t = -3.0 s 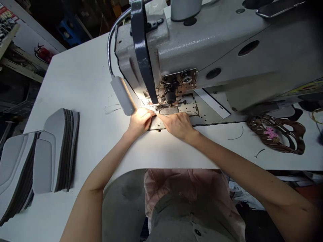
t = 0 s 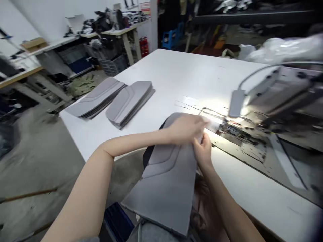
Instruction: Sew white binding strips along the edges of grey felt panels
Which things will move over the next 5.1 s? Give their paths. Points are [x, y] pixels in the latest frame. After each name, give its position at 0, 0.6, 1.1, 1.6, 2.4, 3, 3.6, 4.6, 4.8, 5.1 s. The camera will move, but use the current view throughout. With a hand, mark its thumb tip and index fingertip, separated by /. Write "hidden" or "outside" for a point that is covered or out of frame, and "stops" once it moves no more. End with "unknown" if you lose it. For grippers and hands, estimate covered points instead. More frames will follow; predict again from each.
large grey felt panel: [168, 176] [157, 171] [162, 167] [161, 167] [162, 155] [159, 157] [163, 157] stops
white binding strip with black edge: [287, 161] [287, 161] [287, 161] [287, 161] [241, 165] [203, 169] [202, 168] [200, 165] stops
left hand: [198, 138]/[201, 139] [215, 131]/[212, 129] [228, 129]/[217, 125] [222, 124]/[220, 125] [217, 134]/[224, 137] [219, 133]/[224, 137] [222, 142]/[224, 142] [221, 140]/[222, 142] stops
right hand: [189, 135]/[193, 133] [212, 153]/[205, 157] [225, 149]/[216, 153] [226, 149]/[216, 151] unknown

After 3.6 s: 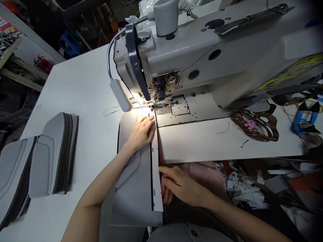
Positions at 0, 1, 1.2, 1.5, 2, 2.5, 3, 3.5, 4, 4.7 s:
large grey felt panel: [135, 171] [137, 167] [136, 168] [137, 167] [135, 159] [134, 153] [132, 138] [129, 127] [126, 123] [126, 121]
white binding strip with black edge: [156, 163] [156, 159] [155, 158] [156, 156] [154, 146] [153, 136] [154, 129] [154, 124] [153, 120] [152, 114]
left hand: [154, 127]/[156, 124] [153, 126]/[156, 126] [152, 127]/[156, 124] [152, 126]/[155, 125] [152, 123]/[156, 120] [152, 125]/[157, 120] [153, 123]/[157, 121] [152, 117]/[154, 118] stops
right hand: [161, 180]/[158, 184] [162, 167]/[159, 141] [160, 168]/[159, 142] [161, 168]/[159, 144] [158, 158]/[158, 136] [156, 148]/[156, 129] [158, 153]/[158, 133] [157, 151]/[160, 132] [155, 140]/[163, 120] [156, 131]/[163, 110]

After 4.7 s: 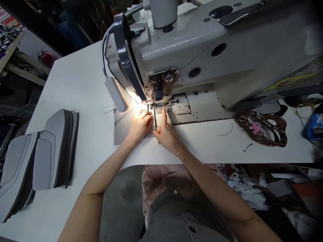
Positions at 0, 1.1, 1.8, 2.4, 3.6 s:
large grey felt panel: [124, 120] [124, 119] [124, 118] [124, 114] [121, 111]
left hand: [152, 116]/[154, 119] [149, 123]/[153, 125] [147, 122]/[153, 122] [147, 115]/[153, 115] [145, 110]/[150, 112]
right hand: [155, 130]/[163, 109] [157, 127]/[163, 108] [156, 123]/[164, 105] [155, 112]/[160, 106] [167, 120]/[165, 118]

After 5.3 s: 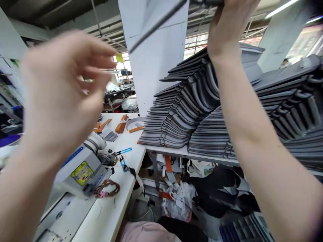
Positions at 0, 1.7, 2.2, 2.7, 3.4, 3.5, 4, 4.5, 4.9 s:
orange strip: hidden [94, 125] outside outside hidden hidden outside outside outside

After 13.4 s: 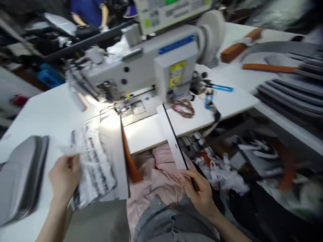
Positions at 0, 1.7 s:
white binding strip with black edge: [173, 140] [159, 108]

